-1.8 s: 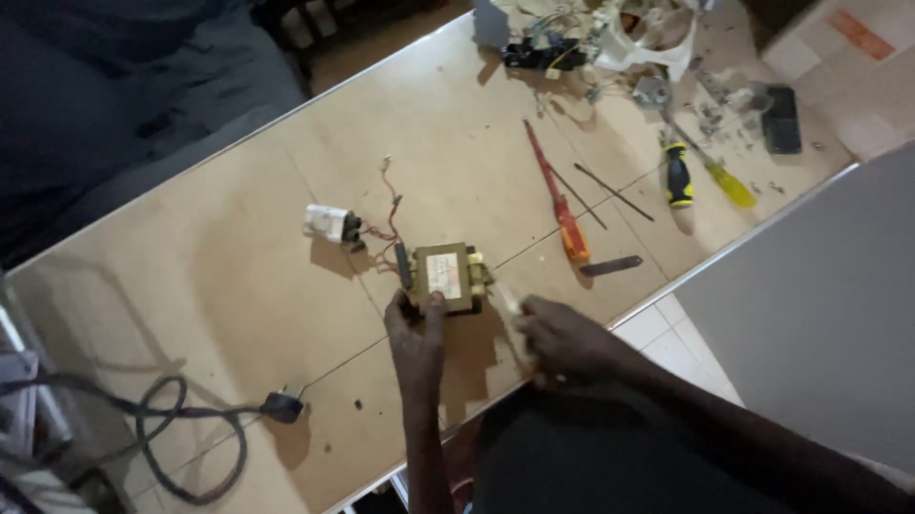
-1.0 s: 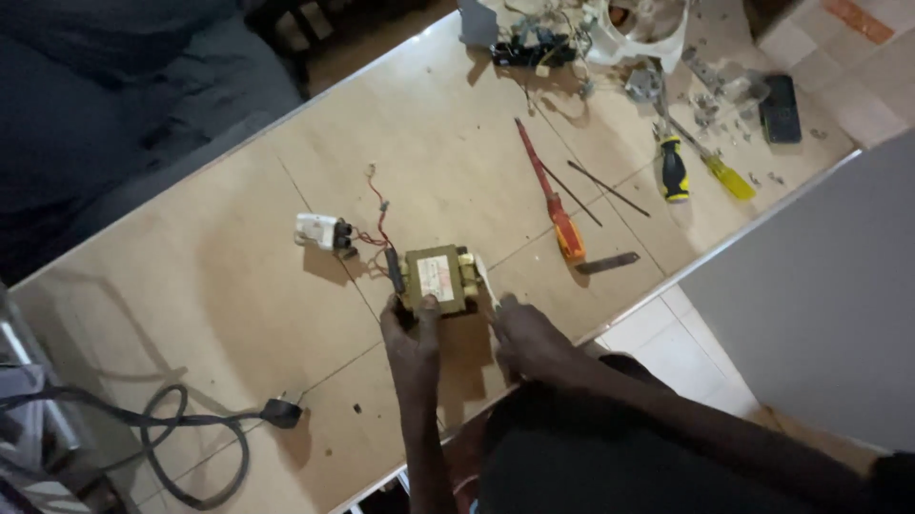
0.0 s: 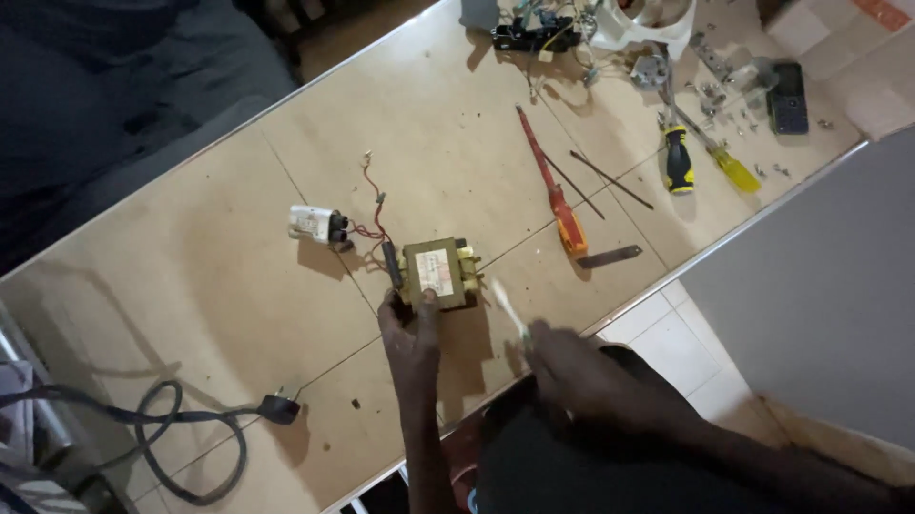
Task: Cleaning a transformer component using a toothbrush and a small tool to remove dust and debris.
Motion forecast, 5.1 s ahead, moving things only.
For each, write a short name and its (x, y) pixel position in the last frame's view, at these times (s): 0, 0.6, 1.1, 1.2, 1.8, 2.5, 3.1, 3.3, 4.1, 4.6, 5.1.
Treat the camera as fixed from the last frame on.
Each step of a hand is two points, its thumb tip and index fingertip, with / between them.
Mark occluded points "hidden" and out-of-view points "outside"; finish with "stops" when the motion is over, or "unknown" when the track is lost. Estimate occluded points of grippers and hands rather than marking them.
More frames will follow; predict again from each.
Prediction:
transformer with yellow coils: (435, 274) (437, 270) (448, 269) (451, 272) (451, 274) (468, 260) (451, 264) stops
white and green toothbrush: (522, 330) (561, 246) (557, 236) (544, 237) (503, 228) (514, 215) (488, 227) (493, 223) (471, 223) (475, 230) (485, 244)
left hand: (428, 293)/(401, 284) (480, 264)/(390, 270) (469, 260)/(403, 266) (467, 264)/(409, 265) (441, 276)/(424, 267) (458, 264)/(442, 257) (436, 289)/(413, 280) (433, 286)/(393, 271) (481, 288)/(430, 236) (485, 291)/(433, 235) (476, 293)/(432, 235)
right hand: (522, 349)/(532, 359) (555, 256)/(564, 273) (551, 248)/(562, 264) (538, 247)/(546, 263) (494, 242)/(485, 244) (502, 244)/(488, 232) (485, 249)/(500, 255) (477, 238)/(494, 249) (462, 243)/(484, 238) (469, 242)/(484, 238) (465, 264)/(474, 243)

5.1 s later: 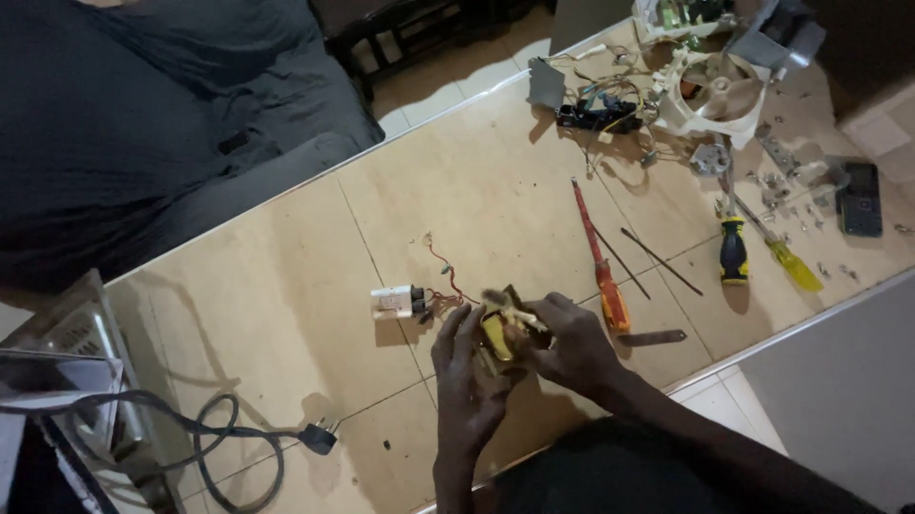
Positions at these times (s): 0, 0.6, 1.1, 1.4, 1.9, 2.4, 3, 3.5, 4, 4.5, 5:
white and green toothbrush: (529, 318) (530, 337) (536, 310) (518, 313) (518, 307) (547, 296) (617, 316) (645, 308) (641, 286) (621, 310) (563, 324)
left hand: (516, 369)/(482, 309) (513, 363)/(481, 307) (516, 365)/(480, 307) (521, 368)/(480, 307) (520, 370)/(481, 307) (518, 365)/(479, 309) (530, 361)/(494, 302) (536, 349)/(507, 303) (538, 346)/(515, 302) (542, 343)/(517, 303) (545, 334)/(512, 297)
right hand: (509, 336)/(519, 314) (521, 336)/(519, 304) (507, 326)/(522, 317) (507, 321)/(528, 322) (507, 318)/(531, 318) (525, 299)/(534, 325) (611, 315)/(604, 353) (640, 310)/(641, 351) (643, 290)/(637, 314) (631, 322)/(616, 315) (567, 337)/(545, 300)

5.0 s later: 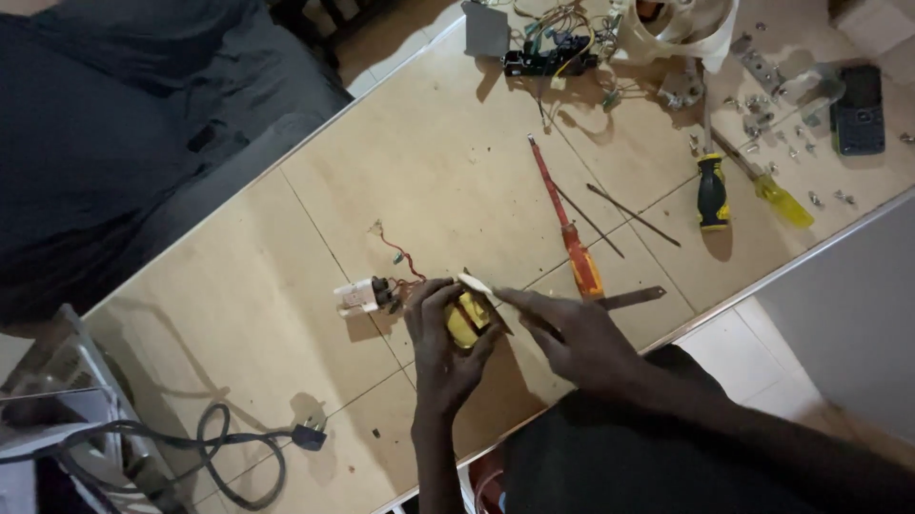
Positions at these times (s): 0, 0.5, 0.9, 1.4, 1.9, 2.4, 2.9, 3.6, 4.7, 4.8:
white and green toothbrush: (518, 308) (547, 310) (634, 256) (576, 324) (599, 330) (612, 335) (621, 316) (622, 308) (601, 318) (604, 320)
flat metal blade with hole: (632, 298) (632, 298) (632, 298) (614, 304) (627, 294) (697, 235) (672, 222) (690, 224) (689, 222) (680, 224)
left hand: (499, 323)/(459, 288) (496, 334)/(453, 294) (510, 357)/(438, 301) (570, 296)/(608, 307) (594, 287)/(614, 262) (594, 267)/(620, 234) (621, 267)/(635, 226) (621, 279)/(631, 236) (585, 267)/(628, 240) (587, 268)/(629, 243)
right hand: (523, 322)/(496, 286) (561, 327)/(533, 309) (641, 257)/(622, 274) (629, 308)/(629, 295) (656, 303)/(655, 297) (749, 225)/(736, 233) (689, 207)/(665, 266) (690, 213)/(661, 230) (691, 219)/(658, 230) (656, 230)/(644, 233)

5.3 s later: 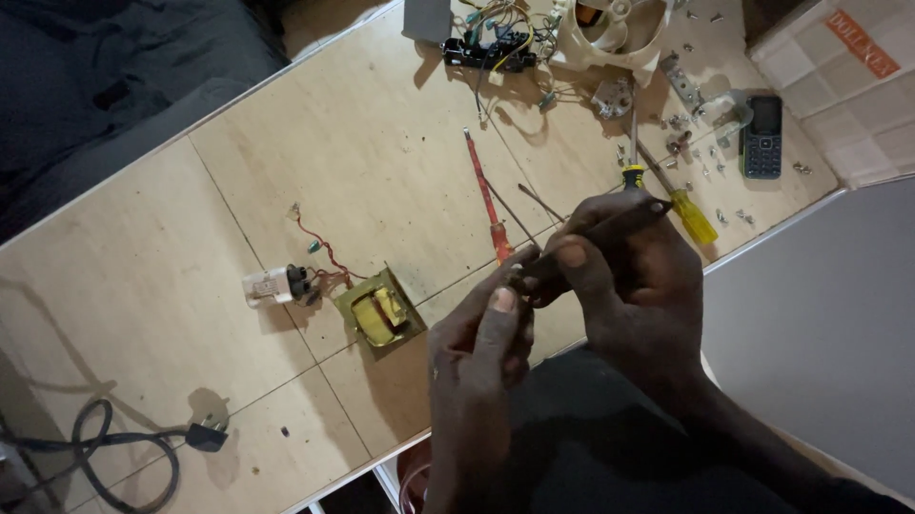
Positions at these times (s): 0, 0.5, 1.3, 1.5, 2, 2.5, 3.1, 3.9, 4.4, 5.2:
white and green toothbrush: (512, 307) (507, 304) (516, 299) (521, 300) (539, 311) (537, 312) (538, 307) (536, 304) (534, 304) (516, 297)
flat metal blade with hole: (598, 240) (585, 279) (625, 245) (632, 252) (657, 264) (634, 271) (663, 259) (630, 263) (642, 244) (590, 281)
left hand: (508, 292)/(534, 251) (472, 294)/(532, 266) (519, 302)/(542, 258) (524, 308)/(543, 257) (540, 318)/(553, 265) (535, 318)/(542, 267) (539, 317)/(554, 270) (542, 312)/(546, 264) (538, 321)/(553, 266) (526, 324)/(523, 263)
right hand: (565, 239)/(575, 232) (538, 300)/(553, 282) (565, 270)/(560, 257) (565, 270)/(561, 270) (590, 277)/(583, 272) (559, 286)/(559, 283) (599, 278)/(594, 267) (561, 298)/(559, 294) (582, 272)/(578, 265) (531, 315)/(526, 307)

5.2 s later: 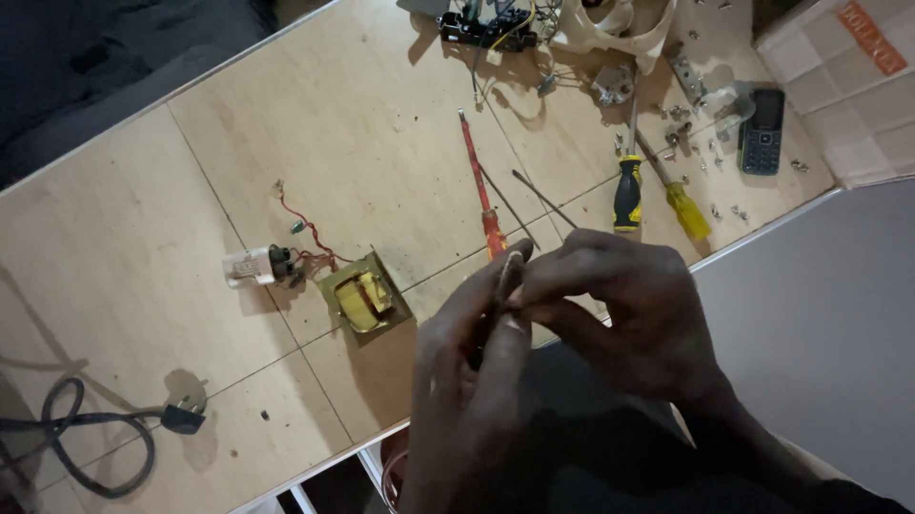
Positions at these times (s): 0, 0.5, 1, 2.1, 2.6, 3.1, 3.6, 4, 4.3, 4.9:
white and green toothbrush: (508, 286) (512, 275) (518, 277) (498, 313) (487, 284) (490, 286) (489, 280) (510, 339) (514, 286) (522, 283)
flat metal blade with hole: (586, 271) (611, 240) (599, 251) (608, 241) (571, 250) (554, 246) (561, 262) (607, 209) (613, 212) (621, 217)
left hand: (517, 314)/(516, 251) (508, 275)/(558, 276) (513, 292)/(550, 249) (487, 292)/(523, 238) (479, 304)/(507, 241) (481, 303)/(518, 251) (491, 298)/(496, 241) (511, 294)/(540, 243) (511, 292)/(537, 242) (518, 296)/(541, 237)
right hand: (522, 305)/(517, 297) (550, 263)/(544, 256) (542, 274)/(531, 265) (539, 265)/(539, 258) (516, 281)/(508, 271) (503, 277)/(491, 264) (505, 287)/(500, 279) (552, 241)/(550, 235) (548, 246)/(541, 235) (555, 245)/(551, 246)

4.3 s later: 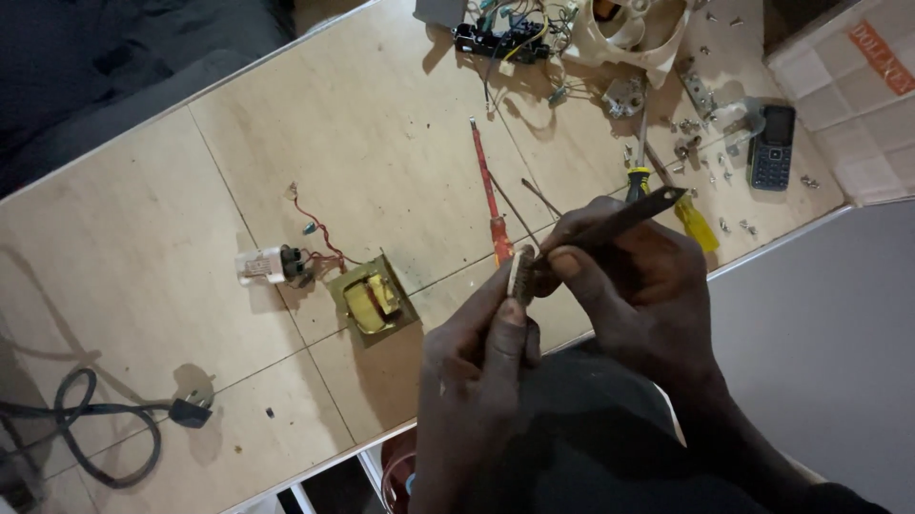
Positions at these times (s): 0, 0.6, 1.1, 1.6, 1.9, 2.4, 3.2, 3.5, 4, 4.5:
white and green toothbrush: (516, 293) (524, 290) (494, 366) (485, 375) (492, 380) (495, 380) (482, 387) (484, 385) (506, 325) (447, 396)
flat metal blade with hole: (615, 224) (622, 229) (591, 229) (582, 231) (593, 234) (605, 243) (589, 253) (602, 251) (600, 268) (581, 229)
left hand: (513, 299)/(540, 251) (520, 302)/(544, 246) (504, 308)/(526, 252) (498, 307)/(530, 257) (506, 312)/(527, 251) (506, 314)/(536, 255) (491, 326)/(531, 270) (490, 326)/(519, 252) (510, 323)/(532, 264) (438, 333)/(472, 307)
right hand: (551, 255)/(544, 244) (558, 254)/(553, 255) (536, 271)/(528, 265) (530, 267)/(527, 254) (537, 266)/(535, 257) (537, 270)/(535, 256) (538, 282)/(554, 288) (544, 272)/(555, 257) (518, 278)/(539, 273) (569, 227)/(557, 232)

